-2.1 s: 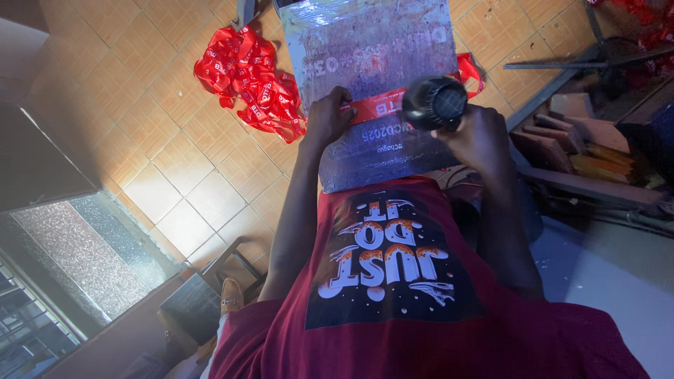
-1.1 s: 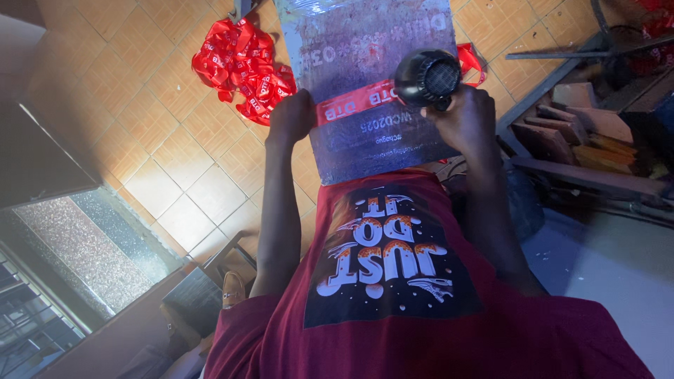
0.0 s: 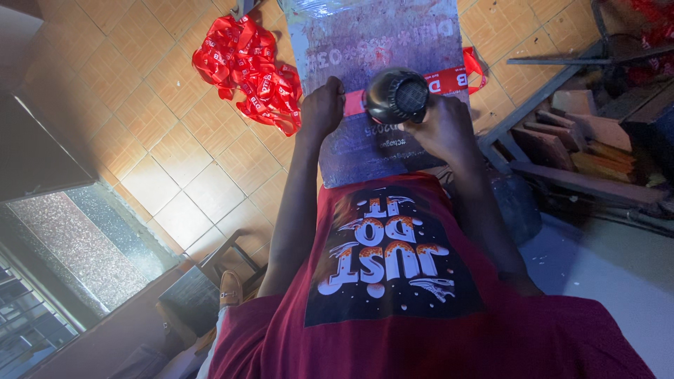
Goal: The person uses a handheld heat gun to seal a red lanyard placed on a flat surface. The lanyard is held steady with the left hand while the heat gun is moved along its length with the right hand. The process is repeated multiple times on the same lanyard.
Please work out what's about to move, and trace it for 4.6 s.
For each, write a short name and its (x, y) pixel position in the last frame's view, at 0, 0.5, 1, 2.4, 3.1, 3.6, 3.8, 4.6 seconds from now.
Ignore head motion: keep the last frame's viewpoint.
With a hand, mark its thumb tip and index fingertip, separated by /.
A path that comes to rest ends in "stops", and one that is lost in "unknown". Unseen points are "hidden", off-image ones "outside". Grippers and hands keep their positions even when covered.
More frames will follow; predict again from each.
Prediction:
black heat gun: (397, 97) (416, 92) (414, 87) (418, 92) (414, 98) (449, 89) (427, 89) (429, 84)
red printed lanyard: (356, 102) (368, 99) (366, 100) (373, 110) (370, 101) (386, 96) stops
left hand: (342, 98)/(339, 93) (343, 99)/(340, 93) (342, 99)/(339, 93) (363, 109)/(360, 97) (358, 100)/(355, 86) (355, 99)/(351, 85) (354, 99)/(350, 85) (371, 97)/(371, 84)
right hand: (402, 119)/(419, 118) (422, 121)/(437, 118) (419, 113)/(434, 109) (421, 119)/(435, 117) (419, 123)/(430, 123) (449, 117)/(463, 120) (433, 114)/(444, 116) (426, 113)/(443, 111)

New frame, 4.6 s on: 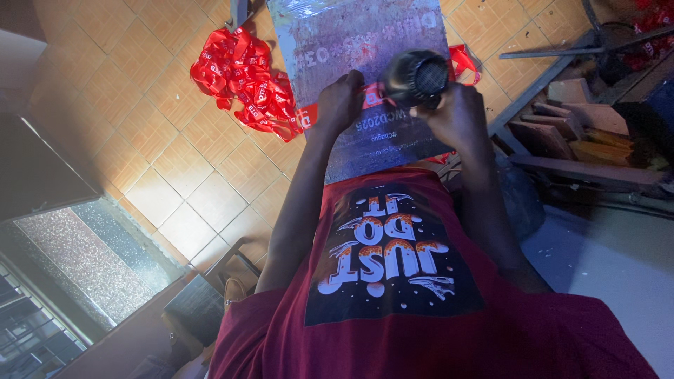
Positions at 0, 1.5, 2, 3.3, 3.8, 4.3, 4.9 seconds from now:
black heat gun: (416, 80) (413, 96) (431, 92) (408, 88) (438, 74) (443, 73) (414, 91)
red printed lanyard: (372, 96) (372, 100) (378, 97) (366, 101) (380, 97) (387, 94) (370, 98)
left hand: (362, 96)/(361, 84) (362, 114)/(357, 93) (359, 114)/(355, 93) (352, 107)/(352, 95) (351, 109)/(347, 96) (364, 103)/(357, 86) (363, 107)/(358, 86)
right hand: (414, 108)/(431, 105) (418, 121)/(431, 120) (435, 119)/(448, 119) (413, 112)/(427, 110) (438, 104)/(453, 102) (444, 102)/(456, 99) (420, 115)/(434, 113)

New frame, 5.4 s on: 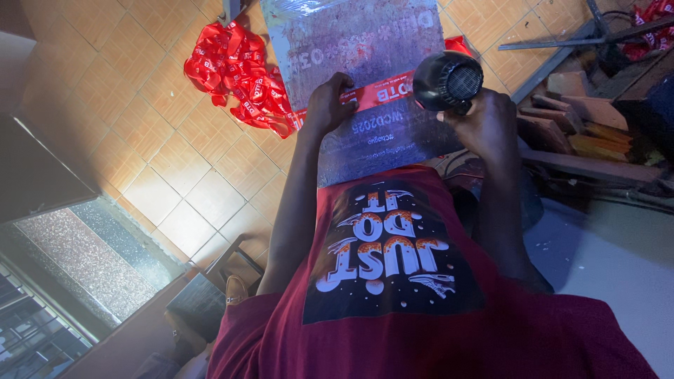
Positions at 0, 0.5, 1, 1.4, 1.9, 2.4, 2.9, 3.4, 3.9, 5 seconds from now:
black heat gun: (447, 82) (410, 85) (424, 80) (434, 78) (392, 85) (399, 80) (401, 73) (414, 76) (432, 73) (419, 76)
red printed lanyard: (379, 94) (362, 96) (364, 93) (368, 90) (315, 110) (315, 110) (315, 110) (315, 110) (372, 88) (359, 92)
left hand: (357, 106)/(352, 85) (348, 101)/(348, 87) (338, 106)/(332, 91) (331, 100)/(328, 90) (392, 113)/(377, 49) (394, 109)/(389, 56) (393, 107)/(383, 54) (406, 104)/(400, 57) (339, 92)/(337, 86) (323, 91)/(323, 89)
right hand: (449, 110)/(462, 112) (413, 109)/(432, 107) (425, 110)/(441, 109) (436, 107)/(450, 108) (394, 117)/(411, 105) (403, 112)/(425, 90) (397, 111)/(419, 92) (423, 103)/(437, 88) (430, 104)/(452, 94) (415, 106)/(435, 89)

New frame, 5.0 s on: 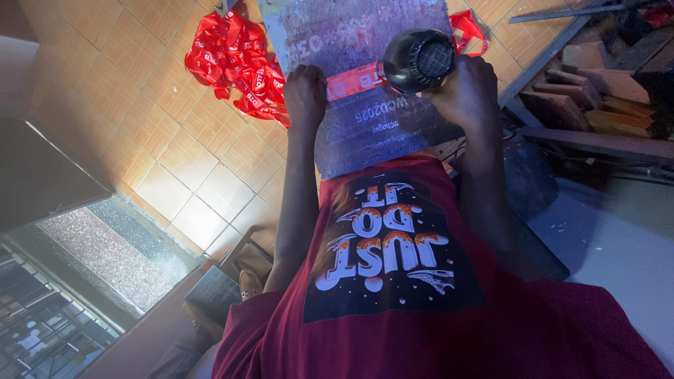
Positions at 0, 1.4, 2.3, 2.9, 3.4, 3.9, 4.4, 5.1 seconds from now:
black heat gun: (418, 61) (417, 61) (381, 66) (419, 52) (400, 66) (384, 74) (409, 70) (423, 66)
red printed lanyard: (356, 81) (364, 75) (341, 79) (355, 76) (358, 79) (342, 84) (355, 81) (362, 78)
left hand: (320, 82)/(320, 80) (354, 79)/(343, 76) (335, 88)/(328, 73) (313, 84)/(312, 85) (342, 74)/(341, 71) (323, 85)/(322, 82) (324, 90)/(321, 83) (348, 84)/(334, 76)
right hand: (415, 94)/(435, 75) (413, 91)/(435, 73) (379, 91)/(400, 85) (413, 87)/(438, 72) (401, 93)/(419, 86) (385, 100)/(406, 93) (409, 101)/(434, 88) (415, 92)/(439, 85)

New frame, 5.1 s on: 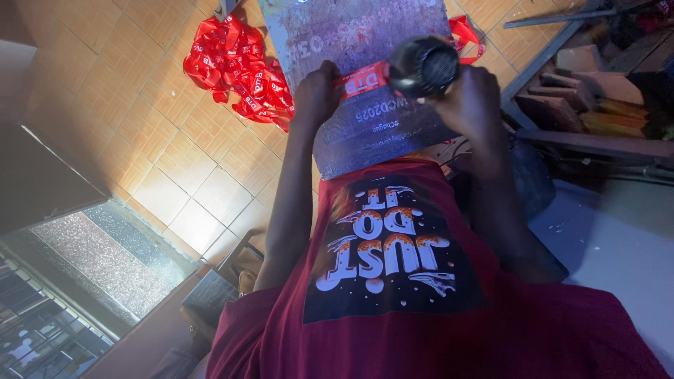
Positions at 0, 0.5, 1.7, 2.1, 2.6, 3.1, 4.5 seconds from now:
black heat gun: (423, 68) (405, 65) (392, 77) (395, 90) (394, 74) (390, 90) (423, 68)
red printed lanyard: (363, 80) (348, 89) (349, 95) (351, 93) (349, 94) (349, 94) (365, 87)
left hand: (348, 86)/(334, 78) (309, 97)/(306, 95) (334, 97)/(329, 86) (333, 103)/(329, 87) (334, 104)/(328, 87) (339, 95)/(334, 85) (339, 103)/(330, 88)
right hand: (416, 94)/(440, 88) (401, 96)/(422, 87) (395, 104)/(413, 94) (403, 113)/(422, 101) (401, 100)/(416, 93) (393, 116)/(410, 105) (418, 103)/(444, 89)

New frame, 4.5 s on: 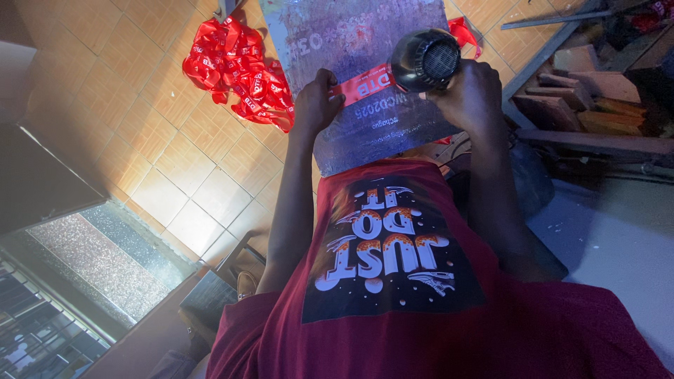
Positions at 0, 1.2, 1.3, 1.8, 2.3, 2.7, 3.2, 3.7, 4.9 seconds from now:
black heat gun: (424, 62) (387, 87) (389, 86) (425, 73) (439, 59) (378, 79) (408, 74) (389, 62) (436, 53)
red printed lanyard: (366, 83) (346, 92) (347, 91) (376, 79) (361, 79) (339, 89) (357, 81) (348, 88) (369, 72)
left hand: (341, 99)/(332, 84) (345, 103)/(333, 84) (346, 103)/(333, 84) (362, 82)/(359, 75) (323, 95)/(308, 95) (336, 97)/(328, 79) (337, 103)/(327, 79) (336, 105)/(325, 80) (341, 76)/(335, 76)
right hand: (419, 97)/(445, 83) (395, 111)/(410, 100) (394, 112)/(410, 100) (417, 103)/(438, 93) (427, 92)/(458, 85) (388, 105)/(404, 94) (411, 101)/(434, 86) (392, 90)/(408, 81) (428, 85)/(453, 76)

